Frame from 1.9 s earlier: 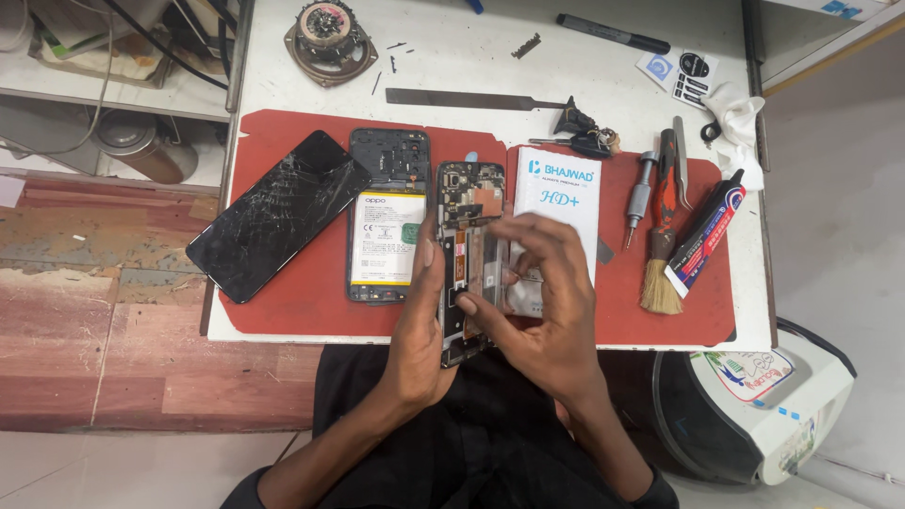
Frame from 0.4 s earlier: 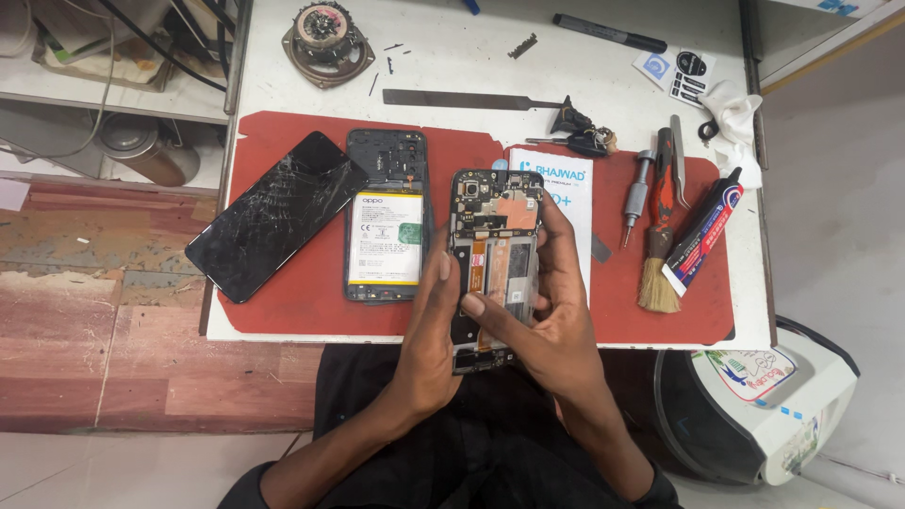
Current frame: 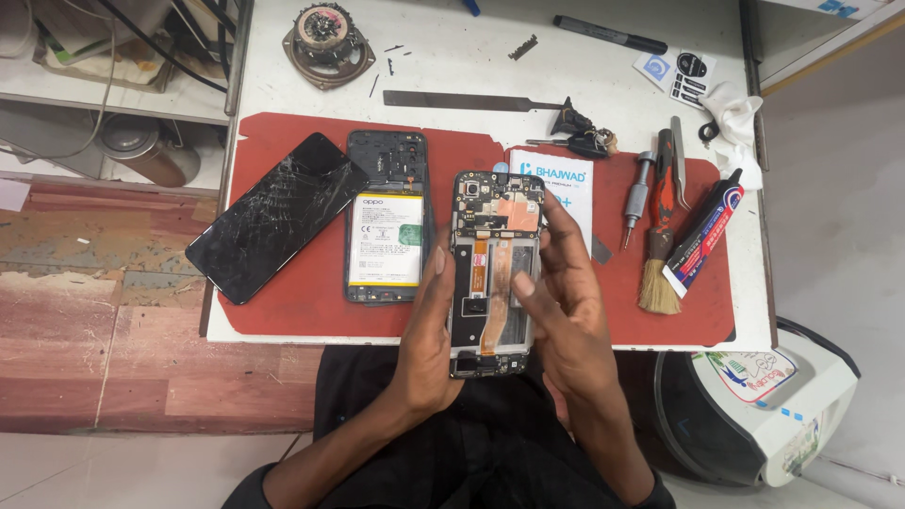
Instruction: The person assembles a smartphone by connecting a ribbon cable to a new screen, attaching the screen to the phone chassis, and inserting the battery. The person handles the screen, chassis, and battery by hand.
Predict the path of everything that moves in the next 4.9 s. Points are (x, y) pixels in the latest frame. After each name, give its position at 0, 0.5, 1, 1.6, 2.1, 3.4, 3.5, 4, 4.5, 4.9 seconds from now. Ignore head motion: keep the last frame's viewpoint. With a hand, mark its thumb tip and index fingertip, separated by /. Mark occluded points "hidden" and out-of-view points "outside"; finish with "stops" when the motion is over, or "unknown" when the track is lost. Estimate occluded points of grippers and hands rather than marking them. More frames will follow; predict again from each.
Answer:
phone chassis with exposed circuit board and orange ribbon cable: (495, 274) (488, 268) (490, 274) (502, 267) (504, 280) (519, 275) (510, 279) (500, 292) (495, 307) (527, 279)
left hand: (433, 267)/(474, 226) (454, 280)/(455, 220) (491, 284)/(471, 217) (501, 275)/(434, 183) (521, 287)/(529, 264) (534, 283)/(520, 260) (545, 287)/(528, 256) (531, 268)/(522, 257) (517, 274)/(506, 267) (528, 303)/(524, 273)
right hand: (510, 277)/(541, 195) (532, 287)/(548, 249) (541, 275)/(538, 243) (549, 291)/(550, 251) (547, 300)/(548, 258) (559, 286)/(564, 245) (549, 294)/(552, 250) (534, 306)/(537, 265) (524, 314)/(522, 275) (568, 291)/(570, 251)

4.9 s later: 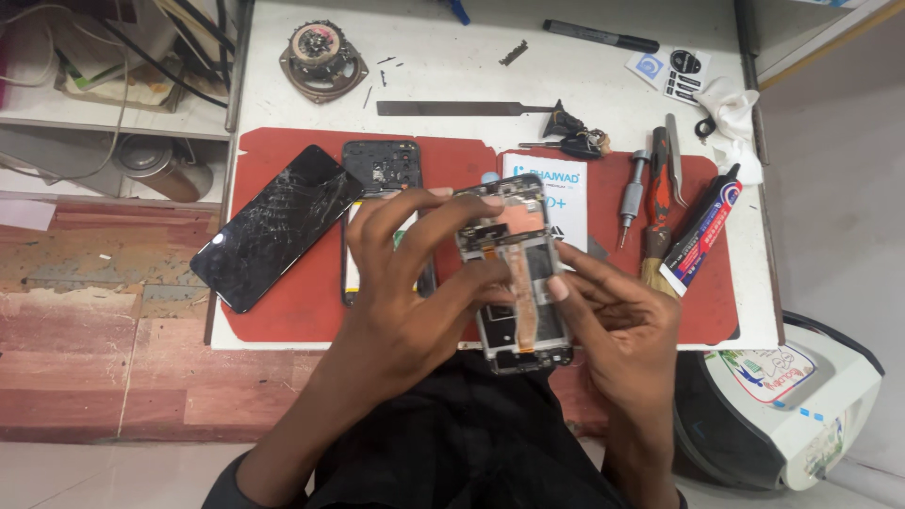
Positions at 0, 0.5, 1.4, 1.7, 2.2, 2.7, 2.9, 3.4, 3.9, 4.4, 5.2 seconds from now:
phone chassis with exposed circuit board and orange ribbon cable: (513, 276) (499, 280) (496, 311) (498, 291) (495, 310) (491, 307) (490, 309) (499, 284) (500, 278) (508, 270) (524, 252)
left hand: (512, 298)/(505, 269) (514, 282)/(522, 263) (502, 297)/(504, 282) (489, 308)/(506, 278) (504, 312)/(509, 298) (494, 314)/(502, 303) (501, 313)/(506, 309) (495, 311)/(513, 281) (514, 325)/(510, 302) (515, 319)/(520, 316) (523, 324)/(501, 294)
right hand: (557, 286)/(559, 247) (536, 293)/(540, 252) (522, 303)/(515, 269) (528, 293)/(524, 256) (536, 292)/(520, 265) (537, 288)/(522, 260) (539, 292)/(522, 264) (538, 276)/(533, 243) (536, 271)/(531, 237) (551, 261)/(544, 229) (566, 255)/(572, 218)

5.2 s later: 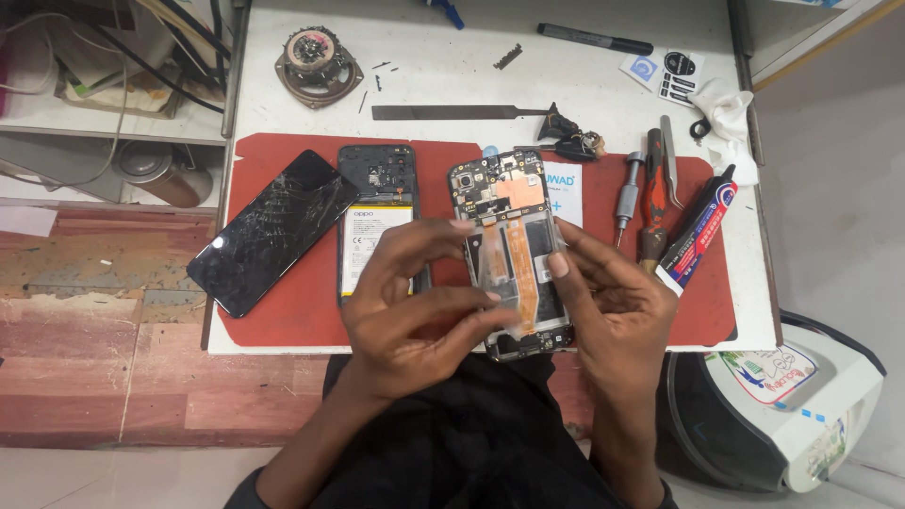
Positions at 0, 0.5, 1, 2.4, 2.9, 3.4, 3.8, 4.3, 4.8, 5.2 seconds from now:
phone chassis with exposed circuit board and orange ribbon cable: (512, 254) (489, 246) (487, 251) (505, 245) (505, 244) (539, 226) (533, 227) (527, 230) (508, 248) (520, 245)
left hand: (512, 327)/(489, 297) (475, 258)/(453, 269) (461, 247)/(434, 185) (521, 280)/(437, 171) (497, 293)/(425, 171) (500, 293)/(482, 294) (505, 293)/(488, 292) (496, 290)/(479, 302) (489, 314)/(471, 316) (496, 326)/(480, 319)
right hand: (555, 256)/(561, 219) (531, 267)/(548, 226) (525, 272)/(542, 232) (549, 263)/(566, 229) (550, 260)/(564, 222) (574, 240)/(591, 208) (569, 245)/(585, 215) (560, 245)/(582, 219) (542, 259)/(564, 235) (558, 259)/(577, 233)

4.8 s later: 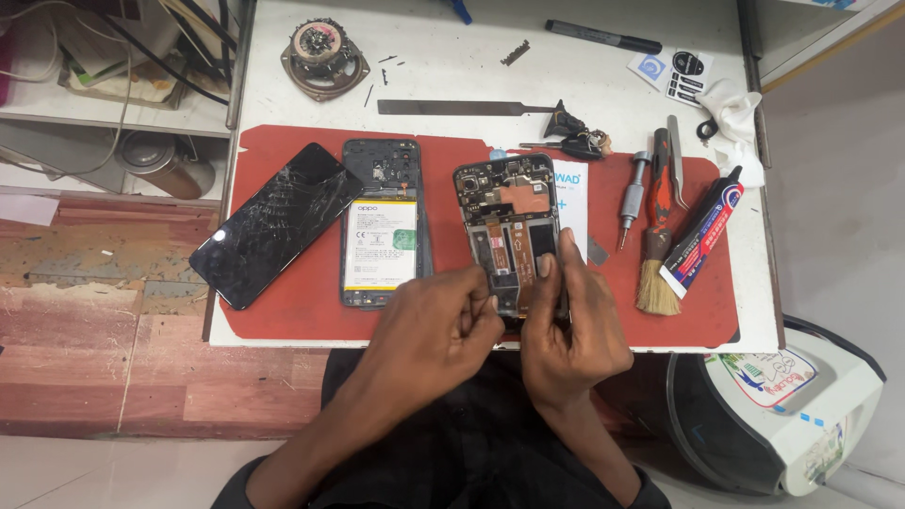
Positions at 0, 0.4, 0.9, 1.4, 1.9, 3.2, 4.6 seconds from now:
phone chassis with exposed circuit board and orange ribbon cable: (515, 246) (527, 244) (514, 234) (489, 232) (496, 253) (499, 256) (237, 252)
left hand: (494, 313)/(476, 314) (501, 325)/(485, 317) (388, 236)/(465, 181) (425, 218)/(515, 195) (434, 229)/(523, 197) (447, 220)/(528, 215) (144, 249)/(223, 179)
right hand: (548, 258)/(572, 234) (565, 259)/(584, 233) (548, 249)/(564, 210) (470, 275)/(541, 197) (484, 247)/(601, 161) (465, 342)/(501, 214) (364, 254)/(388, 231)

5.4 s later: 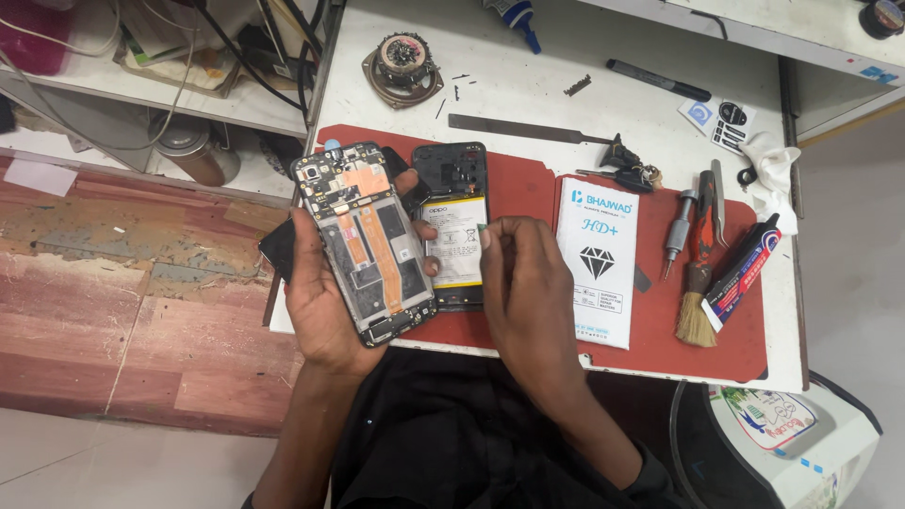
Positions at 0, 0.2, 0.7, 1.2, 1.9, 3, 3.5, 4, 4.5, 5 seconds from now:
phone chassis with exposed circuit board and orange ribbon cable: (363, 243) (364, 243) (364, 243) (372, 242) (521, 251) (341, 228) stops
white and yellow Oppo battery: (457, 242) (461, 242) (463, 241) (558, 228) (577, 344) (536, 304) (542, 279) (529, 262) (540, 242) (567, 263)
left hand: (288, 216)/(372, 172) (288, 217)/(369, 171) (289, 216)/(366, 170) (297, 214)/(377, 168) (472, 240)/(561, 211) (265, 228)/(334, 163) (258, 229)/(329, 167) (258, 227)/(332, 166) stops
right hand: (488, 236)/(497, 235) (503, 231)/(508, 238) (473, 248)/(497, 201) (589, 224)/(577, 201) (590, 334)/(602, 321) (524, 294)/(548, 302) (541, 282)/(561, 272) (546, 253)/(541, 239) (569, 228)/(548, 202) (569, 263)/(577, 251)

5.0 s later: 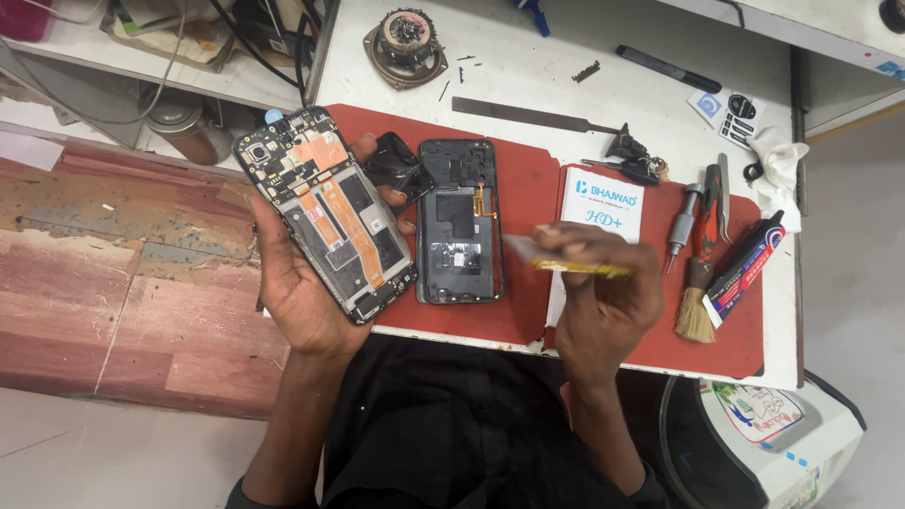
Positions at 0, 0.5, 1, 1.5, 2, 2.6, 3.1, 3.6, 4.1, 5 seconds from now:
phone chassis with exposed circuit board and orange ribbon cable: (325, 216) (364, 222) (495, 244) (508, 250) (506, 252) (501, 253) (502, 259) (505, 262) (502, 267) (485, 248)
white and yellow Oppo battery: (566, 257) (562, 319) (593, 285) (529, 295) (524, 292) (520, 292) (518, 296) (515, 299) (510, 300) (495, 279)
left hand: (245, 208)/(324, 146) (285, 218)/(370, 154) (441, 217)/(530, 197) (454, 251)/(509, 236) (451, 251)/(509, 231) (470, 291)/(458, 239) (468, 293)/(458, 245) (466, 301)/(472, 246) (491, 281)/(515, 250) (513, 240)/(522, 182)
right hand: (567, 259)/(576, 246) (558, 357)/(572, 353) (594, 285)/(594, 249) (528, 294)/(534, 244) (521, 292)/(547, 225) (511, 291)/(568, 234) (545, 285)/(565, 253) (546, 282)/(563, 265) (544, 290)/(561, 272) (526, 308)/(515, 284)

